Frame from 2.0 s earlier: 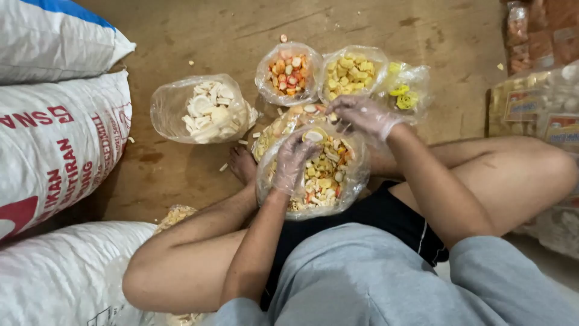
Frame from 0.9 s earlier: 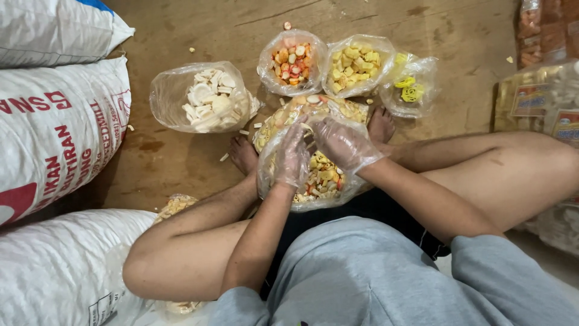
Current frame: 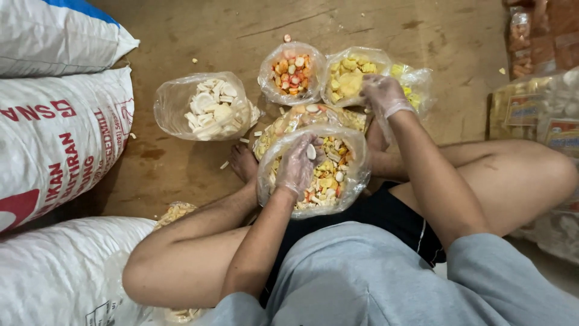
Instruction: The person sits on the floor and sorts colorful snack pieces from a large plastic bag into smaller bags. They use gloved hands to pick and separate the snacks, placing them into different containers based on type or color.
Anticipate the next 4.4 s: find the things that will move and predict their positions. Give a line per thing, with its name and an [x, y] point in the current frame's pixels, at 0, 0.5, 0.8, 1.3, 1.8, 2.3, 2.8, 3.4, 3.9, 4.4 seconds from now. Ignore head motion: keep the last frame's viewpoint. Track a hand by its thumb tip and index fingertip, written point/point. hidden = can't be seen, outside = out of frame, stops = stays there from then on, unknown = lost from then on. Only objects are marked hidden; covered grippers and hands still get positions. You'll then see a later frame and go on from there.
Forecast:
white oval snack piece: [311, 152] [305, 144] [304, 144] [302, 143] [301, 143] [303, 140] [319, 124] [342, 101] hidden hidden
yellow square snack piece: hidden [337, 95] [339, 96] [364, 75] [360, 82] hidden hidden hidden hidden hidden
left hand: [306, 136]/[314, 136] [287, 128]/[305, 126] [289, 128]/[305, 127] [290, 130]/[305, 127] [284, 129]/[302, 127] [269, 123]/[300, 118] [265, 131]/[298, 119] [318, 176]/[308, 172] [304, 168]/[299, 163] [298, 166]/[298, 168]
right hand: [360, 90]/[358, 86] [345, 98]/[325, 84] [348, 102]/[332, 88] [367, 76]/[363, 70] [364, 77]/[360, 75] [343, 86]/[341, 81] [313, 145]/[310, 139] [348, 108]/[347, 97] [356, 130]/[343, 119] [336, 153]/[342, 153]

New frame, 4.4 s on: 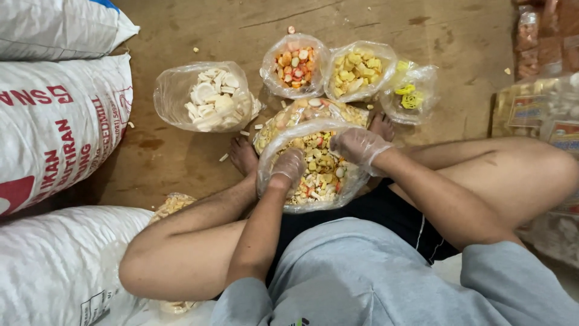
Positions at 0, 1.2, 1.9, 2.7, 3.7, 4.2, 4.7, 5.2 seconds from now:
yellow square snack piece: hidden [314, 150] [318, 155] [296, 152] [324, 123] [344, 91] [355, 71] hidden
left hand: [296, 161]/[296, 163] [312, 139]/[320, 140] [318, 144]/[326, 146] [294, 134]/[301, 144] [320, 167]/[317, 163] [302, 169]/[299, 170] [299, 170]/[298, 174] [298, 165]/[297, 163]
right hand: [335, 148]/[341, 149] [331, 146]/[326, 134] [328, 135]/[326, 131] [234, 115]/[224, 102] [318, 133]/[336, 133] [337, 101]/[354, 102] [351, 84]/[362, 74] [345, 82]/[346, 70]

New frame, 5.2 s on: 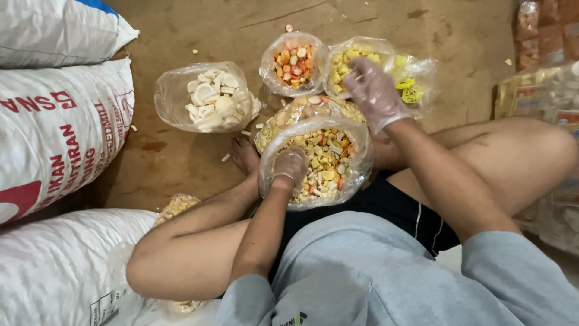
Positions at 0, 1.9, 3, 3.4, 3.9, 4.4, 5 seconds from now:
left hand: [301, 162]/[300, 161] [310, 142]/[308, 140] [309, 155]/[309, 153] [309, 157]/[309, 155] [308, 159]/[306, 156] [296, 156]/[296, 154] [296, 148]/[292, 147]
right hand: [345, 78]/[346, 66] [317, 139]/[327, 135] [368, 71]/[368, 56] [331, 111]/[328, 110] [325, 158]/[325, 154] [326, 155]/[326, 151] [313, 142]/[305, 142]

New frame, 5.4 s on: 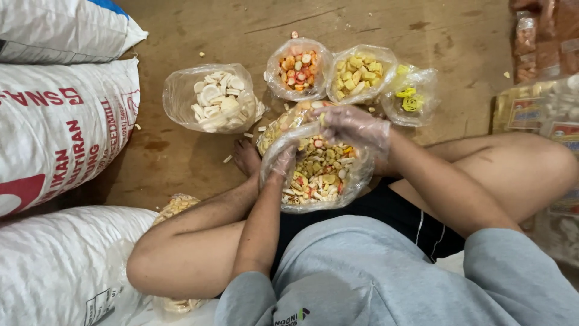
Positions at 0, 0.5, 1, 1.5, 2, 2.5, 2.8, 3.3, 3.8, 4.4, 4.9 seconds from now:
left hand: [304, 145]/[301, 142] [306, 139]/[310, 141] [314, 143]/[324, 145] [314, 161]/[309, 149] [312, 161]/[307, 159] [314, 167]/[313, 167] [323, 155]/[318, 149] [315, 144]/[317, 137] [314, 166]/[308, 164] [296, 171]/[297, 176] [302, 162]/[301, 166]
right hand: [324, 118]/[314, 113] [319, 103]/[322, 93] [321, 136]/[323, 132] [322, 120]/[320, 103] [325, 156]/[325, 152] [321, 155]/[325, 156] [314, 163]/[310, 146] [313, 155]/[306, 143] [342, 87]/[349, 60] [314, 169]/[319, 173] [316, 166]/[318, 165]

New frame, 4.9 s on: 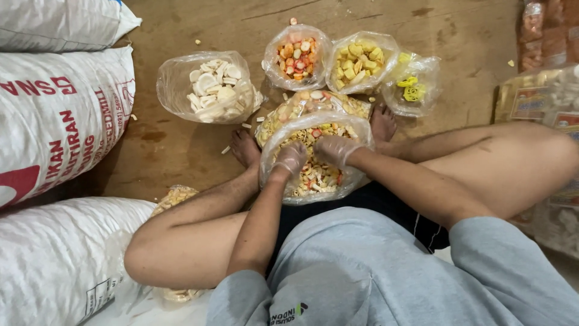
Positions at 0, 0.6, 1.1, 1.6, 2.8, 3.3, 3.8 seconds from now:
left hand: [306, 154]/[305, 158] [297, 157]/[294, 148] [289, 157]/[287, 154] [288, 149]/[286, 148] [294, 156]/[293, 153] [308, 130]/[313, 136] [311, 130]/[318, 129]
right hand: [320, 158]/[322, 156] [328, 146]/[329, 145] [329, 147]/[330, 146] [324, 145]/[327, 147] [326, 148]/[329, 147] [325, 136]/[327, 136] [322, 148]/[316, 131]

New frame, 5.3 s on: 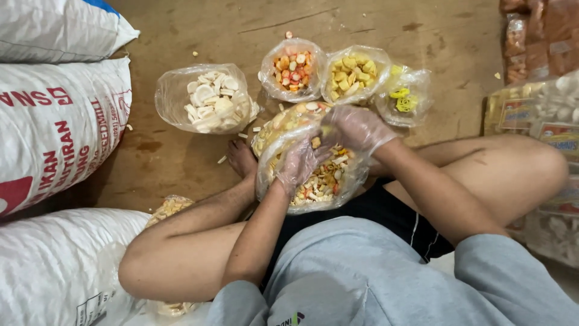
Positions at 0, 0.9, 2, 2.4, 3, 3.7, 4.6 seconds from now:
left hand: [306, 135]/[320, 128] [308, 139]/[327, 144] [303, 174]/[304, 175] [304, 178]/[304, 179] [296, 168]/[297, 168] [316, 178]/[314, 185] [307, 181]/[304, 182]
right hand: [326, 141]/[328, 128] [310, 127]/[307, 116] [324, 162]/[321, 154] [319, 159]/[321, 158] [325, 166]/[325, 165] [318, 176]/[320, 179] [326, 181]/[329, 185]

